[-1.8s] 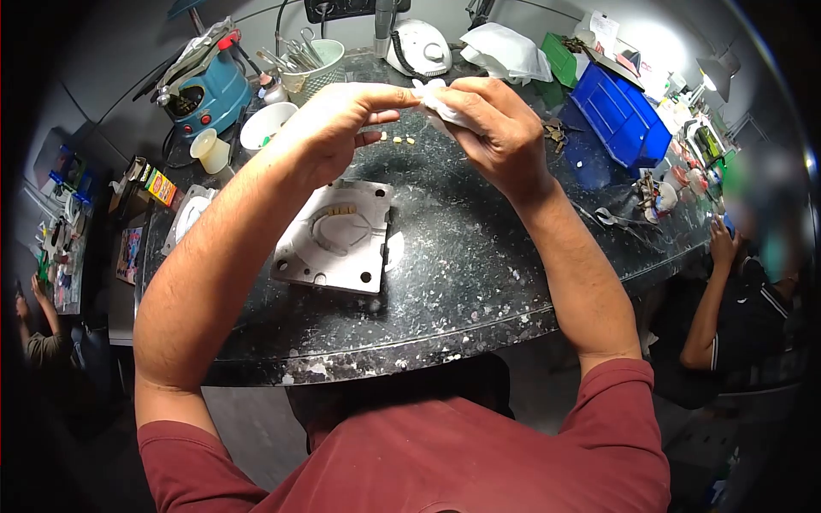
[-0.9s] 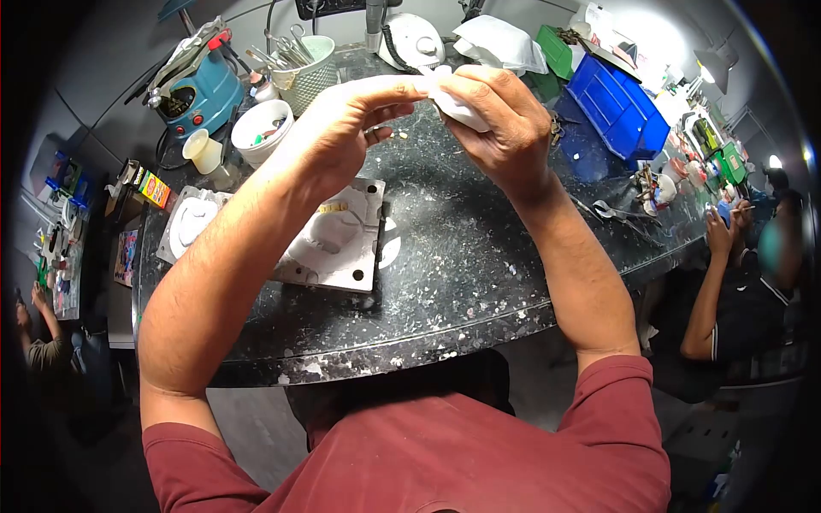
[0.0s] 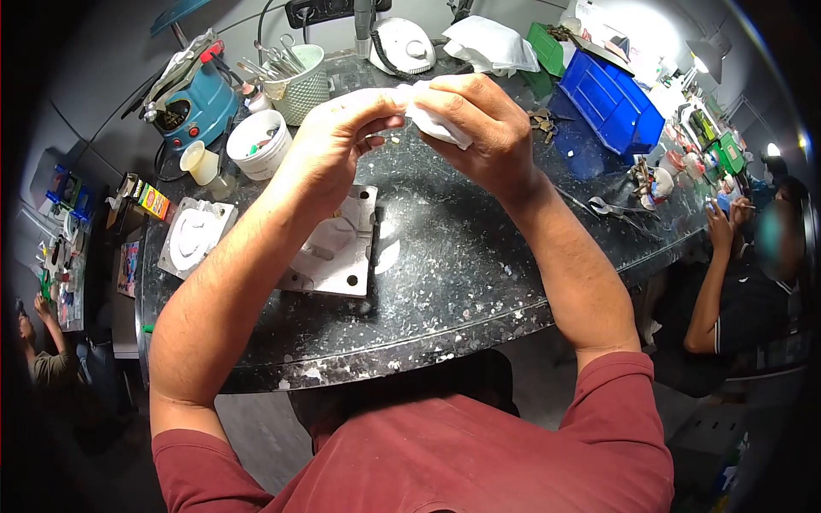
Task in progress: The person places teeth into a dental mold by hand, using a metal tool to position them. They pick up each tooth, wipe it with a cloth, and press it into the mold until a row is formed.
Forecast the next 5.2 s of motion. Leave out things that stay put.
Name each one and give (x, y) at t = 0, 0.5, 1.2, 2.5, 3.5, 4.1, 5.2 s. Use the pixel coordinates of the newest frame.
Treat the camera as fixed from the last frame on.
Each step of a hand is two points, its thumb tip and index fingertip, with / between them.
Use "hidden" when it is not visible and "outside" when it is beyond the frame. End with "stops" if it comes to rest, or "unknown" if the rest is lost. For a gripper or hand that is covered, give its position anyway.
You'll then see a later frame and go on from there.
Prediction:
crumpled white wiping cloth: (434, 121) (437, 101) (429, 110) (482, 102) (478, 93) (505, 104) (505, 104)
small yellowish artificial tooth: hidden (391, 85) hidden (395, 112) (384, 105) (376, 106) (400, 125)
left hand: (382, 95)/(400, 98) (370, 88)/(387, 86) (389, 107)/(393, 88) (358, 109)/(378, 111) (356, 111)/(378, 100) (349, 113)/(363, 95) (373, 128)/(388, 117)
right hand: (415, 127)/(416, 99) (428, 96)/(439, 73) (417, 119)/(414, 87) (428, 102)/(424, 81) (448, 72)/(455, 89) (398, 179)/(435, 194) (398, 177)/(430, 182)

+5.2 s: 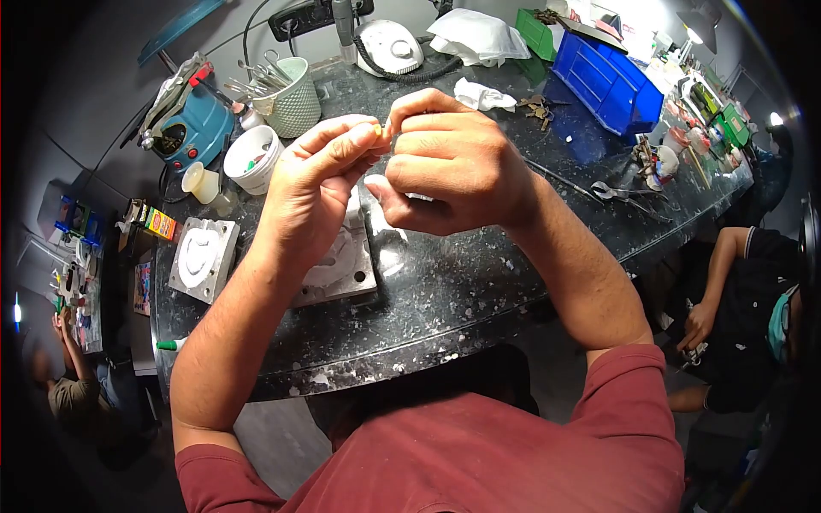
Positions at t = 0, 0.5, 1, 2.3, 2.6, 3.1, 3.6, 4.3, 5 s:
small yellowish artificial tooth: (378, 130) (372, 124) (381, 126) (363, 116) (361, 120) (364, 120) (359, 117) (358, 122) (353, 126)
left hand: (350, 136)/(366, 123) (343, 132)/(358, 115) (353, 136)/(371, 122) (340, 128)/(356, 108) (337, 132)/(348, 110) (334, 131)/(349, 112) (335, 126)/(348, 112) (339, 130)/(350, 120) (340, 128)/(349, 122)
right hand: (378, 182)/(409, 184) (380, 180)/(412, 186) (382, 182)/(409, 185) (400, 103)/(385, 88) (379, 130)/(371, 109) (384, 117)/(382, 103) (374, 129)/(370, 109) (370, 127)/(368, 119) (365, 136)/(361, 122)

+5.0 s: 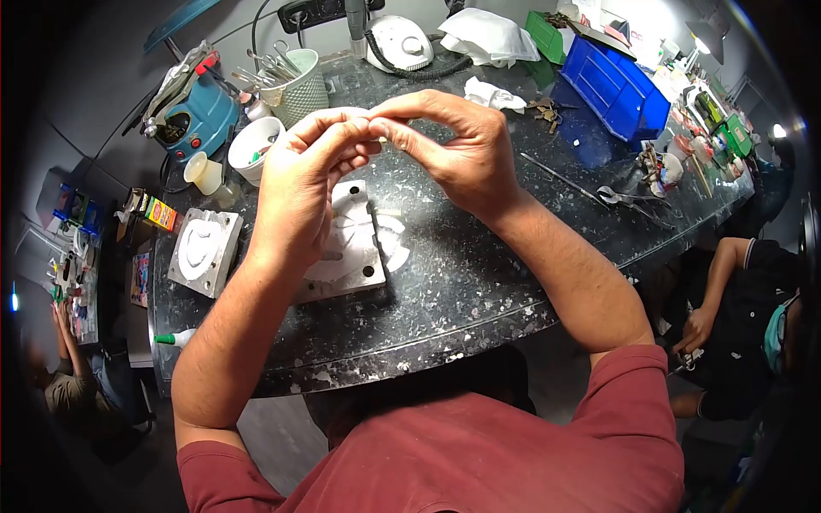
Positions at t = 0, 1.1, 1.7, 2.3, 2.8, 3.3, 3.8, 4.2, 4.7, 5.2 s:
square metal dental mold with white plaster and teeth: (339, 245) (339, 245) (339, 245) (339, 245) (339, 245) (339, 245) (339, 245) (339, 245) (329, 244) (314, 251)
small yellowish artificial tooth: (368, 121) (375, 121) (371, 126) (379, 117) (365, 130) (523, 259) (510, 272) (508, 277) (513, 274) (360, 222)
left hand: (355, 121)/(364, 116) (368, 123)/(371, 123) (365, 127)/(372, 126) (357, 115)/(378, 121) (354, 138)/(364, 133) (221, 171)/(226, 155) (231, 198)/(233, 171) (244, 198)/(240, 191) (279, 210)/(276, 240) (284, 203)/(299, 218)
right hand: (381, 131)/(377, 116) (394, 110)/(379, 111) (384, 123)/(373, 119) (402, 109)/(380, 115) (389, 125)/(366, 129) (529, 250)/(526, 255) (515, 265)/(513, 269) (513, 269)/(511, 271) (518, 268)/(519, 270) (369, 224)/(371, 215)

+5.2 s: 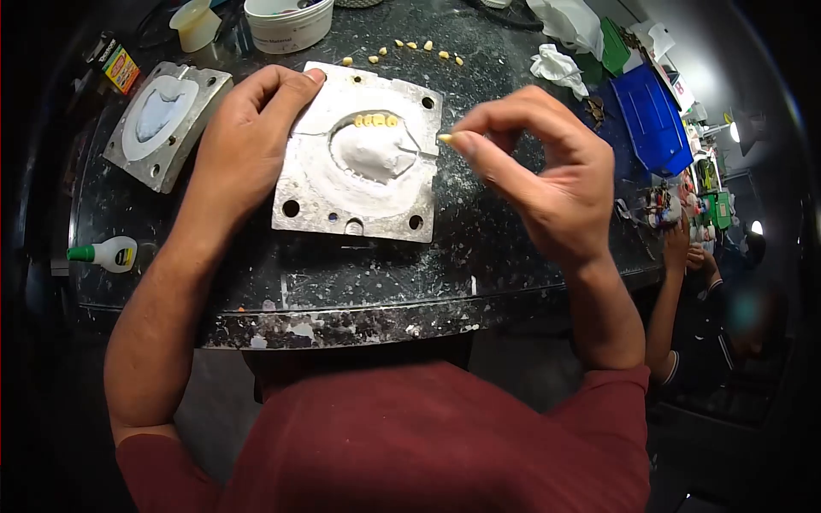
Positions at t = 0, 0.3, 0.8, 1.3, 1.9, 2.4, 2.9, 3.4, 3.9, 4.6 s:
small yellowish artificial tooth: (445, 137) (358, 122) stops
small yellowish artificial tooth: (459, 60) (459, 60) (459, 60) (459, 60) (459, 60) (459, 60) (459, 60) (459, 60) (459, 60) (480, 16)
left hand: (317, 73)/(324, 102) (315, 71)/(314, 103) (315, 80)/(310, 110) (315, 78)/(310, 108) (318, 79)/(314, 108) (320, 78)/(310, 115) (319, 77)/(314, 110) (316, 80)/(311, 112) (324, 80)/(320, 108) (360, 38)/(370, 11)
right hand: (461, 146)/(466, 135) (374, 121)/(379, 107) (361, 130)/(366, 110) (357, 131)/(371, 106) (364, 115)/(371, 105) (397, 136)/(380, 121) (380, 66)/(372, 12) (355, 117)/(366, 95) (448, 6)/(468, 10) (506, 9)/(483, 17)

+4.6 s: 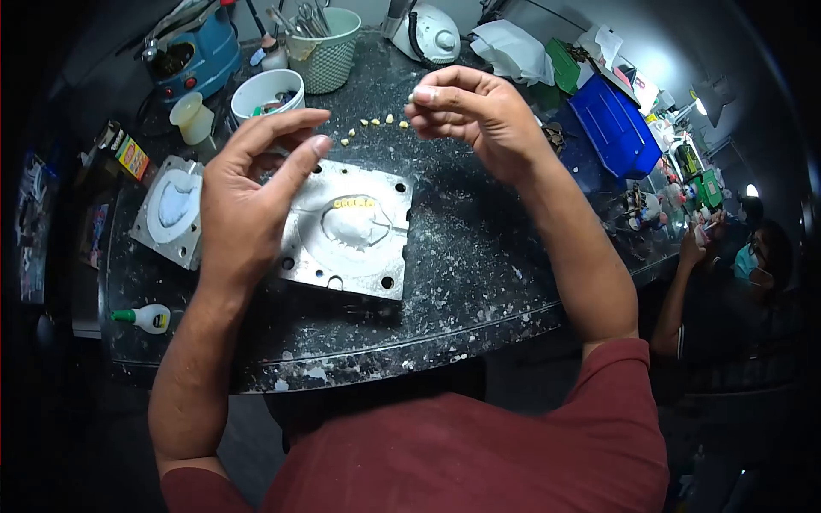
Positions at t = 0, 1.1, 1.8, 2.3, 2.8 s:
crumpled white wiping cloth: hidden (514, 70) (468, 84) (467, 83) (479, 86)
small yellowish artificial tooth: (412, 96) (385, 109) hidden hidden (419, 81)
left hand: (321, 144)/(326, 118) (353, 105)/(370, 103) (403, 86)/(408, 89) (404, 81)/(426, 92) (393, 79)/(404, 75)
right hand: (429, 86)/(415, 95) (523, 72)/(522, 58) (457, 121)/(464, 94) (455, 123)/(465, 102) (453, 117)/(467, 83)

